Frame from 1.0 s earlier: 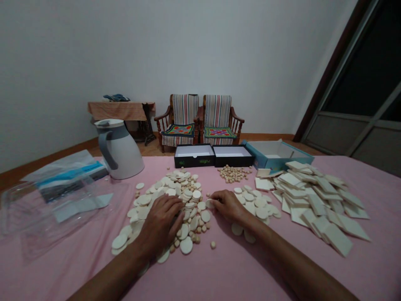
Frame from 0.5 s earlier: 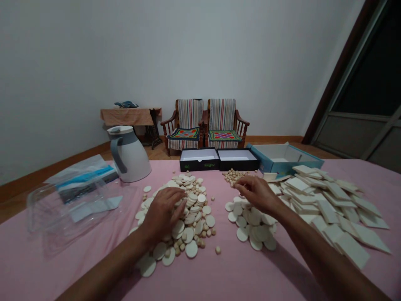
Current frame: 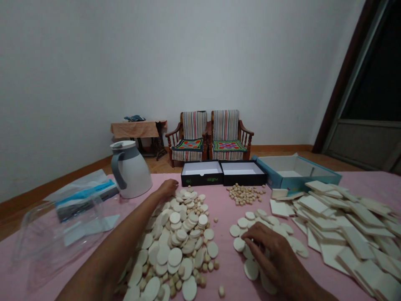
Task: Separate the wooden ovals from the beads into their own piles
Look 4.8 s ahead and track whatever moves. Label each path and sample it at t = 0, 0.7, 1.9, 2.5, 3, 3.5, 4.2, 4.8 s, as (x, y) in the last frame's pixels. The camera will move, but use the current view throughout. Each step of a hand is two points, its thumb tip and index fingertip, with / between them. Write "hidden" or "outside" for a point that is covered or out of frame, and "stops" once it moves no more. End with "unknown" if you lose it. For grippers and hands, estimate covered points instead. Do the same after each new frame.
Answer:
left hand: (182, 186)/(181, 183) (190, 190)/(191, 193) (204, 191)/(207, 193) (206, 204)/(203, 206) (189, 207)/(187, 212) (199, 248)/(200, 240) (193, 248)/(195, 240) (192, 247)/(196, 240)
right hand: (248, 241)/(243, 250) (248, 242)/(243, 250) (249, 244)/(247, 255) (249, 246)/(248, 258) (251, 244)/(248, 253) (224, 217)/(220, 219) (212, 208)/(210, 205) (213, 211)/(208, 209)

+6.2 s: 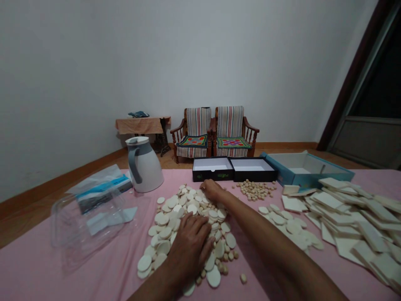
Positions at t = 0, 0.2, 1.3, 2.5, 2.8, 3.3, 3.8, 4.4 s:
right hand: (200, 192)/(201, 186) (214, 192)/(213, 190) (231, 210)/(227, 213) (237, 204)/(229, 197) (227, 218)/(218, 213) (265, 210)/(256, 201) (228, 223)/(222, 218) (242, 241)/(237, 240)

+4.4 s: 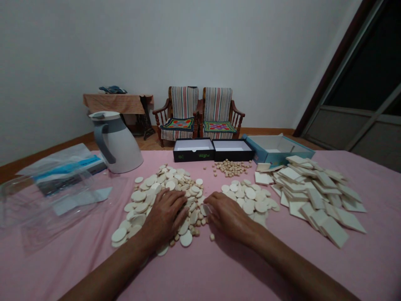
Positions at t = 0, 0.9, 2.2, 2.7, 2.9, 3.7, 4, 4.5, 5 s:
small wooden bead: (212, 237) (212, 237) (212, 237) (217, 200) hidden hidden hidden hidden hidden
small wooden bead: hidden hidden outside outside outside (213, 198) hidden hidden hidden
flat wooden oval: (206, 209) (244, 188) hidden hidden hidden hidden hidden hidden hidden
left hand: (186, 207)/(189, 201) (185, 206)/(189, 200) (199, 183)/(200, 183) (180, 199)/(183, 196) stops
right hand: (212, 211)/(209, 211) (246, 189)/(242, 190) (228, 222)/(222, 224) (222, 205)/(216, 205) (210, 206)/(203, 205) (218, 200)/(210, 199) (217, 191)/(210, 191) (204, 188)/(200, 186) (214, 185)/(210, 185)

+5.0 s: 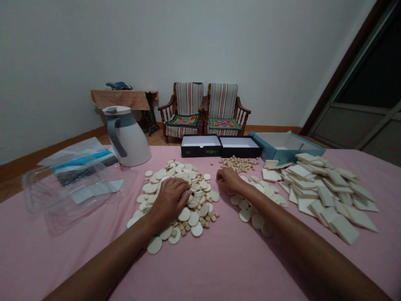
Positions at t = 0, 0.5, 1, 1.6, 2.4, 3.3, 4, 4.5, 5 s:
right hand: (222, 180)/(218, 180) (236, 179)/(232, 179) (237, 169)/(233, 167) (219, 174)/(214, 173) (226, 169)/(223, 166) (207, 177)/(202, 178) (208, 175)/(203, 173) (206, 177)/(201, 177) (208, 180)/(201, 179)

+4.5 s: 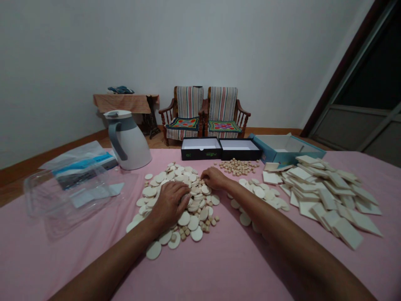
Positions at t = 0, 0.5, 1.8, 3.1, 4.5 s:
right hand: (206, 180)/(201, 180) (208, 183)/(201, 183) (220, 170)/(215, 168) (219, 191)/(214, 190) (219, 179)/(214, 178)

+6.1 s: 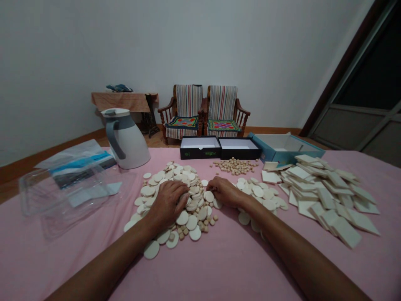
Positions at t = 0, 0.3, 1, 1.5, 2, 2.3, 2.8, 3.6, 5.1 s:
left hand: (188, 195)/(191, 192) (188, 195)/(191, 192) (188, 195)/(190, 192) (188, 195)/(191, 192) (188, 195)/(191, 192) (188, 195)/(191, 192) (188, 190)/(190, 190) (221, 209)/(223, 205) (220, 196)/(220, 192)
right hand: (215, 192)/(208, 192) (223, 184)/(217, 182) (215, 196)/(209, 194) (222, 184)/(217, 183) (213, 202)/(207, 194) (216, 196)/(212, 191) (255, 193)/(251, 190) (269, 182)/(264, 182) (269, 182)/(264, 182)

